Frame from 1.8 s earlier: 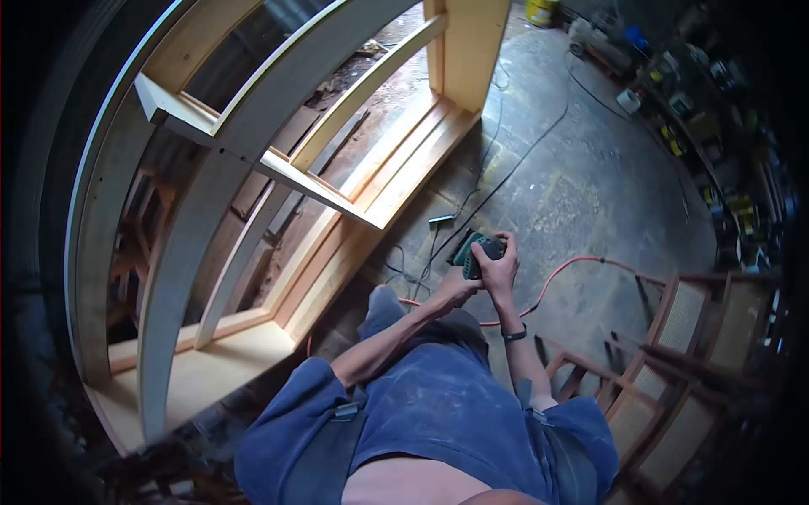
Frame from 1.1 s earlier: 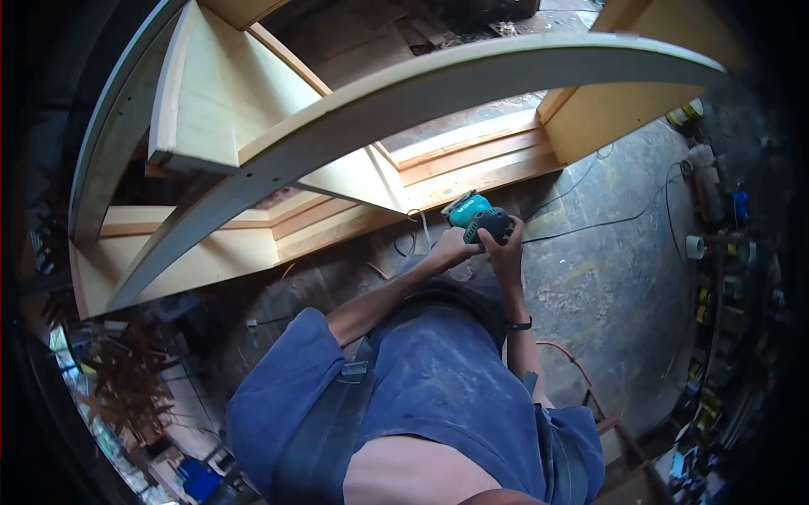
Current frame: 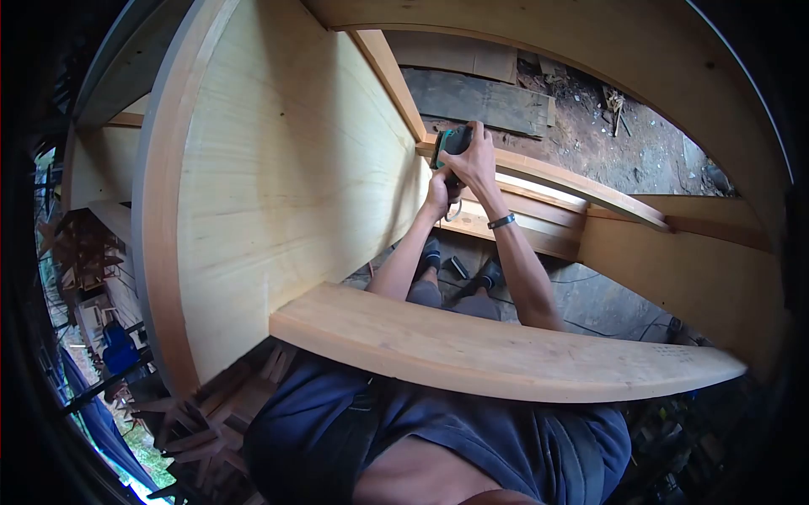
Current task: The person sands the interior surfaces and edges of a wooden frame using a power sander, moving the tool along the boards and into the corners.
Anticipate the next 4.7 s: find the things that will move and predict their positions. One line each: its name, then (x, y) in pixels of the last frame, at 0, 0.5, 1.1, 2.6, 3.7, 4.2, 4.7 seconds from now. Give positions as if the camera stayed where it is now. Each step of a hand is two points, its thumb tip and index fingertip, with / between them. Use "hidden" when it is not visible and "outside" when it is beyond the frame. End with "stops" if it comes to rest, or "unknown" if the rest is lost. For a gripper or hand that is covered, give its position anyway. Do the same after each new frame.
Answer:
teal and black power sander: (451, 149) (440, 140) (433, 138) (439, 136) stops
left hand: (449, 161)/(459, 172) (440, 164)/(452, 182) (433, 156)/(448, 175) (438, 162)/(422, 144) (440, 160)/(429, 142) stops
right hand: (445, 153)/(471, 123) (430, 144)/(456, 118) (425, 140)/(447, 120) (433, 128)/(467, 130) (433, 125)/(467, 122) (432, 126)/(465, 119) (433, 127)/(468, 125)

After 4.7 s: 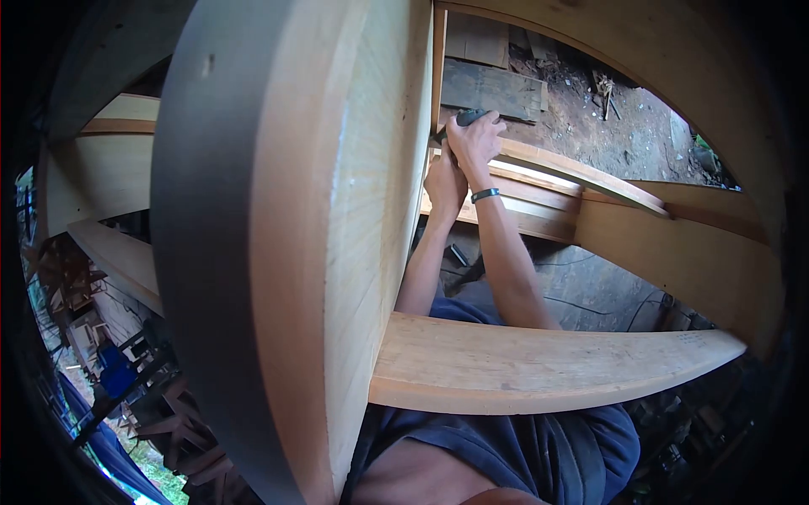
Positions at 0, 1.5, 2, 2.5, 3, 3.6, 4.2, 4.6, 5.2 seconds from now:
teal and black power sander: (461, 125) (456, 119) (461, 124) (513, 139) (497, 135) (471, 130) (514, 141) (463, 129) (571, 162)
left hand: (468, 151)/(452, 140) (469, 147)/(457, 137) (473, 151)/(461, 137) (521, 169)/(508, 151) (504, 164)/(495, 153) (475, 165)/(468, 152) (520, 170)/(510, 154) (473, 162)/(462, 144) (577, 190)/(568, 169)
right hand: (455, 119)/(490, 118) (455, 122)/(472, 100) (460, 122)/(473, 102) (510, 135)/(525, 120) (493, 134)/(506, 115) (468, 134)/(483, 114) (510, 138)/(529, 124) (459, 132)/(475, 111) (568, 159)/(584, 145)

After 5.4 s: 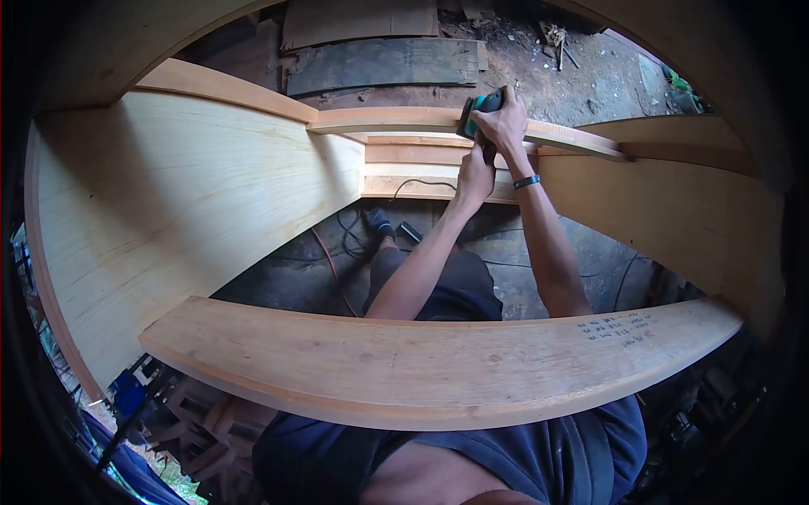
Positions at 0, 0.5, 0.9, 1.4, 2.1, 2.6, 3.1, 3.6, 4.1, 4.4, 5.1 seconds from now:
teal and black power sander: (480, 115) (367, 110) (324, 112) (362, 111) (306, 112) (314, 114) (319, 111) (311, 113) (311, 110) (310, 110) (320, 110)
left hand: (491, 145)/(476, 125) (378, 142)/(371, 129) (335, 142)/(330, 130) (374, 145)/(365, 125) (318, 144)/(311, 131) (316, 143)/(314, 131) (320, 143)/(318, 127) (306, 140)/(304, 130) (316, 143)/(309, 134) (316, 144)/(312, 137) (318, 141)/(321, 128)
right hand: (475, 114)/(497, 96) (364, 110)/(379, 87) (318, 115)/(333, 93) (359, 110)/(379, 87) (304, 116)/(320, 93) (311, 114)/(330, 93) (314, 110)/(334, 93) (304, 110)/(331, 93) (307, 108)/(334, 92) (305, 109)/(331, 93) (315, 104)/(341, 84)

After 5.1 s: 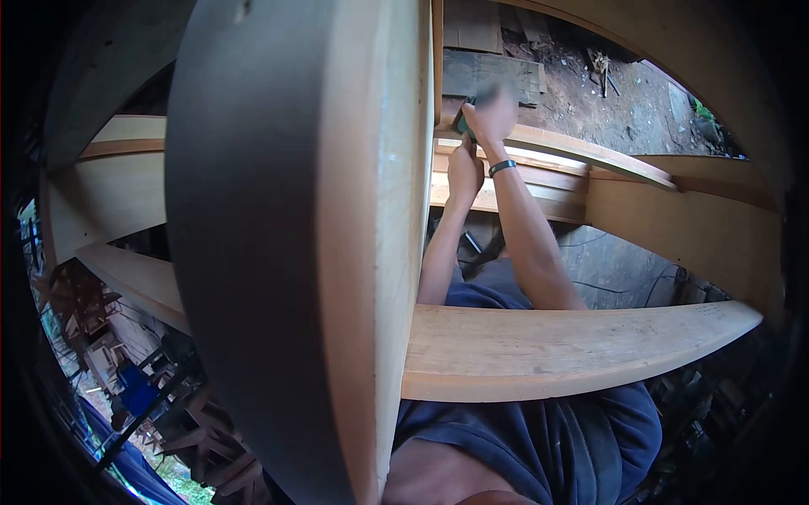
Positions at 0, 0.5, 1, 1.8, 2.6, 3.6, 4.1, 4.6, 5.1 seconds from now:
teal and black power sander: (473, 114) (475, 113) (474, 113) (466, 113) (464, 111) (469, 113) (468, 109) (461, 110) (495, 121)
left hand: (471, 145)/(469, 131) (475, 145)/(472, 131) (474, 149)/(471, 130) (480, 144)/(463, 136) (475, 143)/(463, 137) (481, 145)/(470, 139) (476, 147)/(469, 136) (469, 148)/(466, 135) (509, 158)/(504, 142)
right hand: (469, 107)/(496, 94) (470, 108)/(496, 95) (473, 106)/(497, 95) (463, 107)/(492, 96) (461, 108)/(490, 98) (467, 107)/(495, 97) (462, 106)/(489, 94) (458, 108)/(475, 87) (493, 117)/(507, 98)

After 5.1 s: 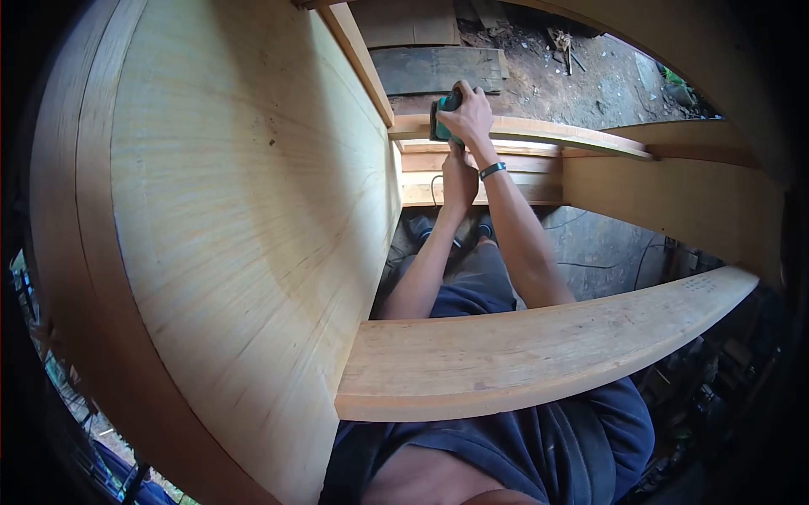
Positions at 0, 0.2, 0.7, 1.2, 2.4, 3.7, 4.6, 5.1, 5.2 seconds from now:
teal and black power sander: (445, 116) (423, 113) (487, 116) (489, 114) (505, 114) (549, 121) (476, 112) (440, 110) (443, 110)
left hand: (464, 153)/(457, 136) (451, 149)/(437, 134) (502, 155)/(497, 135) (501, 152)/(494, 132) (525, 150)/(516, 137) (560, 158)/(553, 139) (489, 147)/(484, 132) (458, 148)/(449, 129) (461, 149)/(454, 129)
right hand: (443, 112)/(455, 91) (413, 106)/(428, 88) (482, 107)/(493, 93) (479, 109)/(483, 88) (500, 106)/(507, 90) (548, 112)/(555, 99) (471, 102)/(483, 87) (434, 102)/(445, 83) (437, 103)/(449, 86)

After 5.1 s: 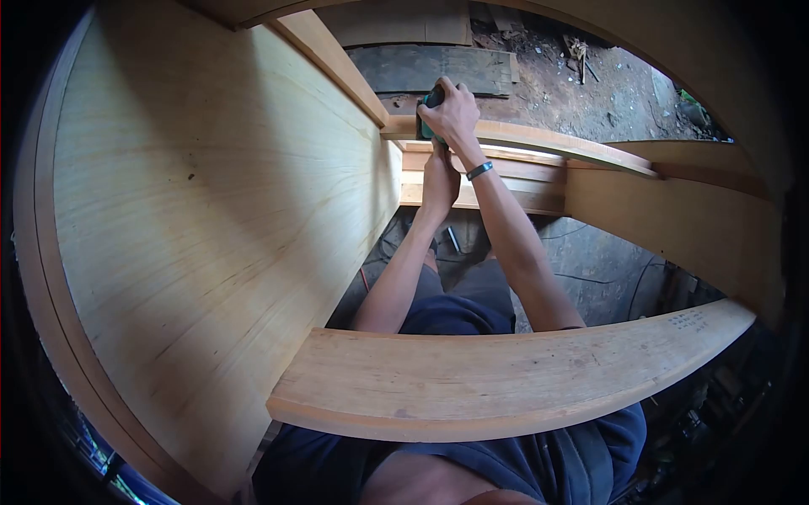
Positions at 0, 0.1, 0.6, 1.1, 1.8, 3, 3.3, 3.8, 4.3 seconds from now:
teal and black power sander: (431, 112) (434, 113) (507, 121) (577, 141) (566, 136) (628, 154) (642, 159) (642, 158) (657, 167)
left hand: (447, 154)/(439, 133) (450, 154)/(444, 133) (520, 162)/(511, 140) (583, 178)/(581, 164) (568, 186)/(569, 158) (630, 193)/(627, 170) (642, 199)/(637, 174) (640, 199)/(639, 175) (659, 206)/(660, 197)
right hand: (424, 105)/(438, 85) (428, 106)/(442, 88) (502, 112)/(514, 97) (574, 133)/(582, 117) (561, 131)/(569, 114) (627, 147)/(631, 134) (645, 151)/(649, 141) (642, 153)/(647, 140) (657, 162)/(661, 148)

